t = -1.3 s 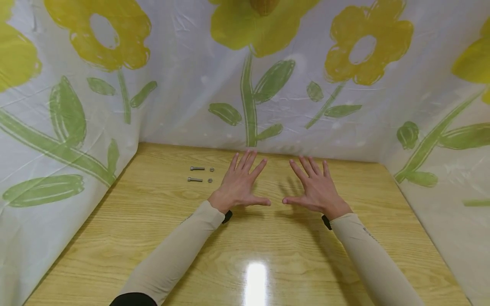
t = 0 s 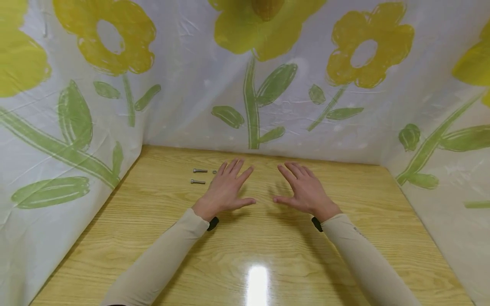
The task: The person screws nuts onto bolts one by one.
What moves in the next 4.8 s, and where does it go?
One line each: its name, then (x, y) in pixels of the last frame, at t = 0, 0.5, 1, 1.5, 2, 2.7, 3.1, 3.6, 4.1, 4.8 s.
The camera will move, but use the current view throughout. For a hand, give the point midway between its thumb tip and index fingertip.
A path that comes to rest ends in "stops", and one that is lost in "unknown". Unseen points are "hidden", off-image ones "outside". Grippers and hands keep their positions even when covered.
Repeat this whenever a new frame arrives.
left hand: (250, 184) (241, 184) (231, 185) (220, 185) (211, 184) (199, 184) (197, 183) (193, 182) stops
right hand: (272, 183) (261, 183) (251, 183) (243, 182) (235, 182) (226, 181) (221, 181) (217, 181) (215, 180) (212, 179)

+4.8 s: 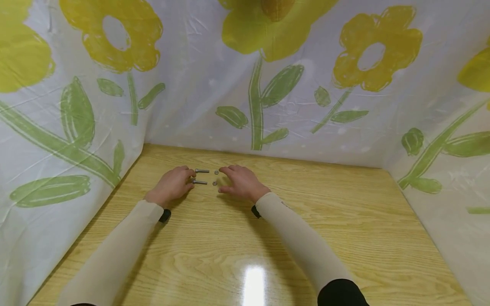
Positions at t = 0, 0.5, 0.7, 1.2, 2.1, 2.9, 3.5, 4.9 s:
silver bolt: (200, 182) (200, 182) (200, 182) (200, 183) (200, 182) (196, 182) (197, 182) (216, 183)
small silver hex nut: (215, 183) (215, 183) (215, 183) (215, 183) (215, 183) (214, 183) (215, 183) (232, 180)
left hand: (192, 181) (192, 184) (192, 184) (191, 183) (191, 185) (188, 184) (189, 183) (207, 184)
right hand: (215, 180) (212, 181) (212, 181) (211, 182) (211, 181) (209, 185) (210, 188) (226, 182)

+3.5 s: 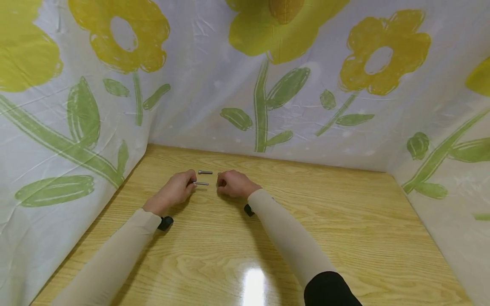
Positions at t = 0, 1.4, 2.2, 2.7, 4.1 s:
silver bolt: (201, 184) (219, 185) (232, 189) (241, 192) (254, 193)
small silver hex nut: (218, 184) (236, 182) (248, 184) (254, 187) (264, 192)
left hand: (192, 185) (211, 186) (223, 190) (232, 192) (244, 194)
right hand: (214, 189) (230, 183) (242, 185) (248, 187) (259, 190)

